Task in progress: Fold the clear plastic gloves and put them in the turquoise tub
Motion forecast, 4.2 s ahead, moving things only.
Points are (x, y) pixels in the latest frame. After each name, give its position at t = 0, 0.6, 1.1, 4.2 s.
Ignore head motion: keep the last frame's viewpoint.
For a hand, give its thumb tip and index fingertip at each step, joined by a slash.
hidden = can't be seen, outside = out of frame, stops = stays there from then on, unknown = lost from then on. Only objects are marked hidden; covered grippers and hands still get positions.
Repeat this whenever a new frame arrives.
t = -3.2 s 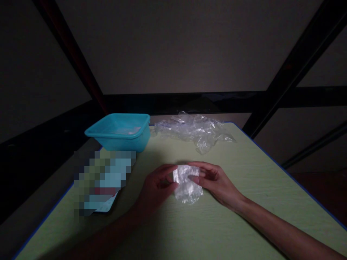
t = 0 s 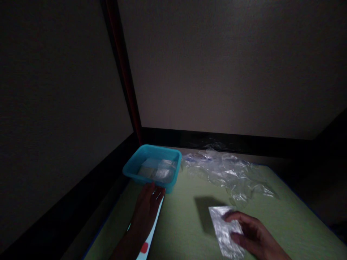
folded clear plastic glove: (227, 230) (157, 165) (155, 171) hidden
right hand: (229, 231)/(224, 222) (159, 165)/(149, 159) (148, 172)/(137, 162) (225, 175)/(225, 164)

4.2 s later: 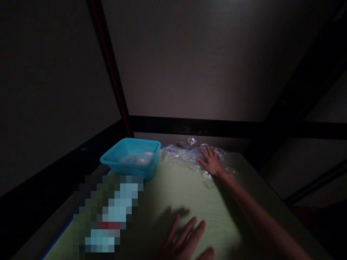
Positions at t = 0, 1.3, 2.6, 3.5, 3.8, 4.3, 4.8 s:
clear plastic glove: hidden hidden (218, 184) (209, 188) (210, 189) (210, 193) (204, 202)
pile of clear plastic gloves: (195, 157) (195, 178) (192, 176) (190, 172) (191, 173) (192, 175) (192, 175)
right hand: (198, 159)/(199, 150) (212, 181)/(207, 174) (234, 179)/(241, 185) (218, 186)/(223, 191) (219, 185)/(224, 191) (218, 186)/(223, 190) (208, 208)/(210, 213)

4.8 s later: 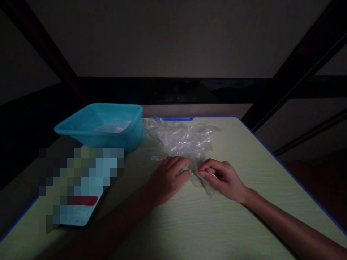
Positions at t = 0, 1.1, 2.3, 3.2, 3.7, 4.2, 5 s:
clear plastic glove: (194, 168) (199, 208) (190, 204) (190, 214) (195, 218) (198, 197) (201, 192)
left hand: (188, 172)/(188, 176) (157, 160)/(153, 171) (164, 165)/(157, 155) (154, 163)/(156, 164) (174, 187)/(179, 179) (173, 185)/(175, 166) (173, 175)/(174, 160)
right hand: (199, 172)/(200, 177) (238, 171)/(241, 170) (210, 168)/(207, 147) (215, 190)/(205, 183) (227, 206)/(201, 188) (224, 159)/(219, 151) outside/(166, 247)

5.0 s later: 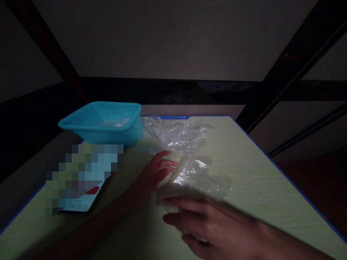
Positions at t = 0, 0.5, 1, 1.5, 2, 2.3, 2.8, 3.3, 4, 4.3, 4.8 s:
clear plastic glove: (192, 181) (188, 202) (185, 201) (185, 207) (187, 203) (187, 202) (187, 204) (187, 203) (185, 201) (186, 199) (186, 198)
left hand: (168, 166)/(170, 154) (157, 192)/(183, 166) (159, 173)/(173, 165) (171, 195)/(174, 200) (180, 201)/(186, 196) (182, 202)/(187, 196) (172, 204)/(181, 174) (174, 207)/(181, 173) (174, 204)/(180, 172) stops
right hand: (184, 240)/(161, 225) (203, 164)/(189, 160) (207, 164)/(198, 164) (201, 189)/(204, 190) (200, 167)/(201, 172) (204, 155)/(202, 155) (205, 160)/(200, 160) (199, 204)/(198, 201) (207, 204)/(198, 198) (200, 195)/(196, 198) (193, 194)/(200, 197)

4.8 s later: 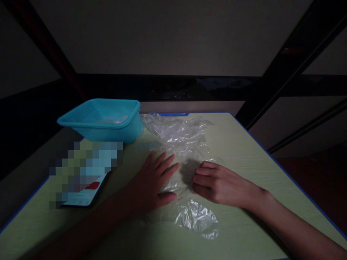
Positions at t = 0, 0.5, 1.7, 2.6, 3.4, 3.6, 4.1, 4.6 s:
clear plastic glove: (185, 192) (188, 184) (193, 206) (192, 204) (186, 200) (185, 199) (192, 188) (194, 187)
left hand: (174, 198)/(179, 167) (175, 196)/(180, 167) (180, 222)/(190, 180) (182, 222)/(189, 178) (172, 206)/(177, 169) (164, 195)/(164, 160) (173, 188)/(178, 168) (176, 194)/(179, 174)
right hand: (193, 188)/(200, 192) (218, 167)/(221, 175) (195, 180)/(185, 165) (196, 168)/(190, 161) (187, 198)/(181, 160) (190, 200)/(182, 161) (195, 169)/(191, 147) (200, 153)/(199, 139)

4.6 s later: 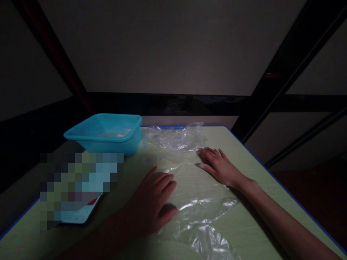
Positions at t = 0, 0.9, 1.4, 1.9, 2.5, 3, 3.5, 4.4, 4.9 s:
clear plastic glove: (192, 202) (192, 198) (192, 196) (193, 194) (191, 193) (188, 194) (189, 193) (194, 194) (204, 204)
left hand: (174, 210)/(178, 188) (173, 226)/(182, 225) (178, 255)/(187, 238) (173, 219)/(180, 222) (172, 219)/(181, 215) (158, 217)/(172, 203) (153, 217)/(172, 200) (173, 239)/(192, 203) outside/(193, 216)
right hand: (198, 166)/(197, 152) outside (225, 249)/(219, 257) (210, 204)/(200, 200) (204, 203)/(188, 191) (205, 202)/(188, 191) (206, 192)/(194, 180) (202, 181)/(207, 187) (211, 158)/(209, 159)

